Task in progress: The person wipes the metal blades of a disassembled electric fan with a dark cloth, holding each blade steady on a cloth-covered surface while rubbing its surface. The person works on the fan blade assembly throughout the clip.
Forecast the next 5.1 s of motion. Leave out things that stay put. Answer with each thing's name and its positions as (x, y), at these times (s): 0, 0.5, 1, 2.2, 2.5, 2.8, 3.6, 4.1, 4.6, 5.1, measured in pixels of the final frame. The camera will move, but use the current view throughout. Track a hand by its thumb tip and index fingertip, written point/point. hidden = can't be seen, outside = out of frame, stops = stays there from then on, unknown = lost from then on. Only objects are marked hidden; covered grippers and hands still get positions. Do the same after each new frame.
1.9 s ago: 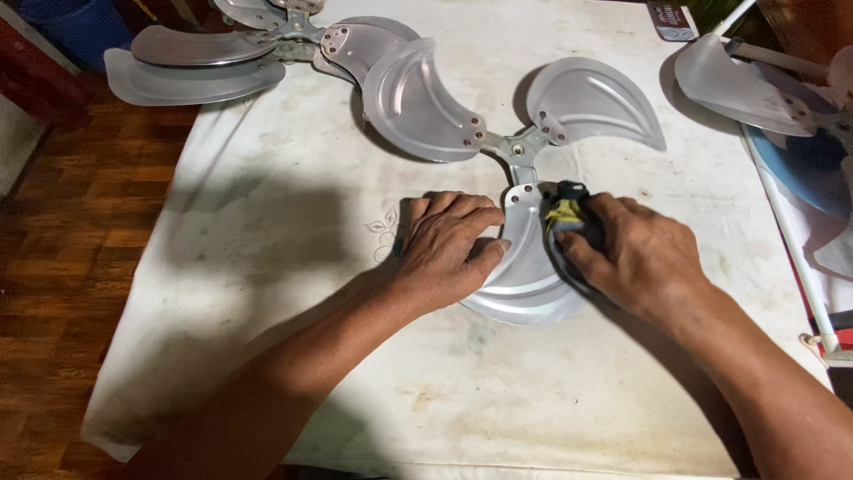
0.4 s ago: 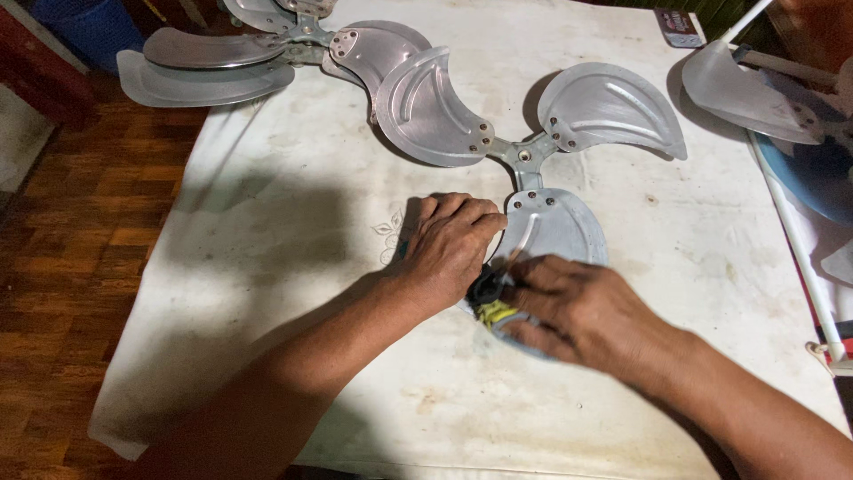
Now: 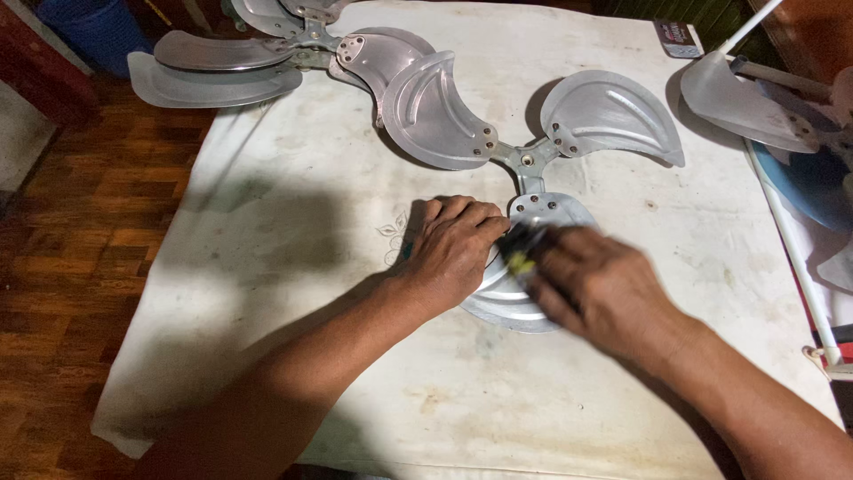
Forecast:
dark cloth with yellow markings: (525, 256) (544, 232) (544, 217) (524, 230) (507, 254) (531, 224) (503, 256) (507, 257) (519, 236) (548, 217)
left hand: (481, 240)/(509, 224) (475, 242)/(507, 225) (474, 238)/(506, 214) (461, 234)/(487, 216) stops
right hand: (536, 285)/(540, 262) (558, 264)/(559, 238) (553, 243)/(561, 218) (532, 259)/(537, 236) (522, 276)/(523, 254) (543, 254)/(548, 229) (521, 278)/(523, 255) (527, 282)/(527, 257) (533, 274)/(535, 243) (543, 251)/(564, 241)

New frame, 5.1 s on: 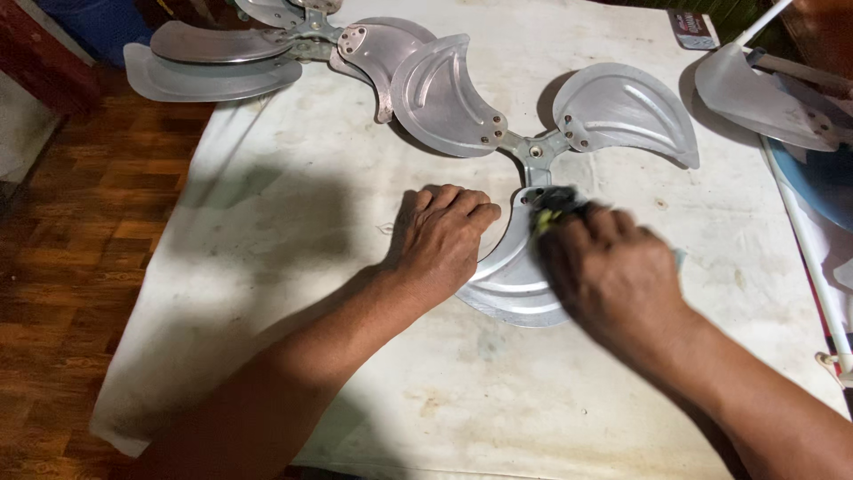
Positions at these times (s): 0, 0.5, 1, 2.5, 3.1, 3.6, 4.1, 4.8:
dark cloth with yellow markings: (554, 215) (567, 202) (541, 219) (546, 272) (566, 241) (571, 227) (561, 211) (575, 204)
left hand: (466, 233)/(495, 214) (466, 231)/(497, 215) (465, 231)/(496, 214) (467, 232)/(497, 217) (468, 230)/(498, 217) (470, 232)/(500, 215) (466, 230)/(496, 215) (482, 249)/(512, 234)
right hand: (549, 249)/(571, 240) (566, 226)/(585, 212) (548, 250)/(562, 230) (538, 324)/(564, 303) (565, 286)/(586, 267) (567, 274)/(589, 262) (562, 249)/(582, 226) (590, 227)/(595, 199)

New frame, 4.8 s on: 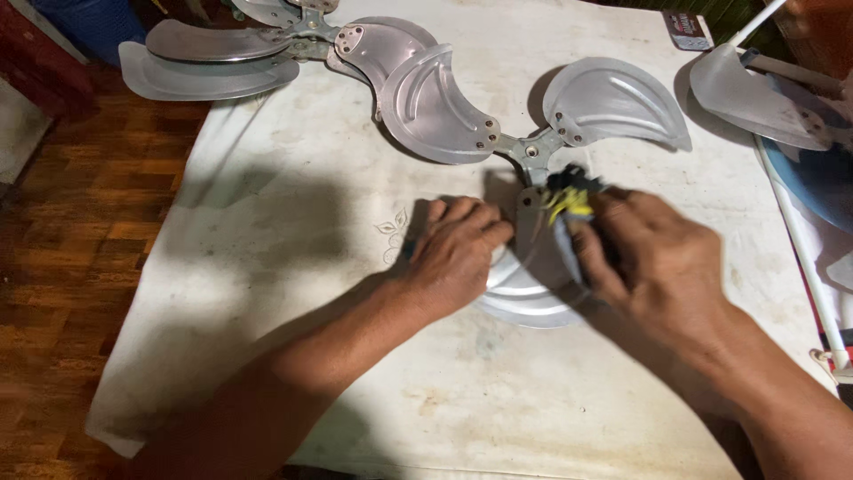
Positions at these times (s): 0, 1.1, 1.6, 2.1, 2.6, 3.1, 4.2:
three-blade silver metal fan propeller: (530, 152) (530, 156) (544, 167) stops
dark cloth with yellow markings: (570, 203) (538, 223) (548, 228) (519, 244) (494, 277) (504, 262) (490, 278)
left hand: (479, 248)/(509, 233) (493, 244)/(494, 219) (489, 242)/(501, 222) (483, 229)/(501, 217) (470, 235)/(487, 219) (471, 228)/(494, 214) (466, 217)/(488, 215)
right hand: (586, 226)/(591, 198) (551, 250)/(558, 219) (554, 262)/(572, 232) (529, 273)/(532, 245) (510, 306)/(509, 277) (519, 299)/(523, 269) (510, 311)/(511, 280)

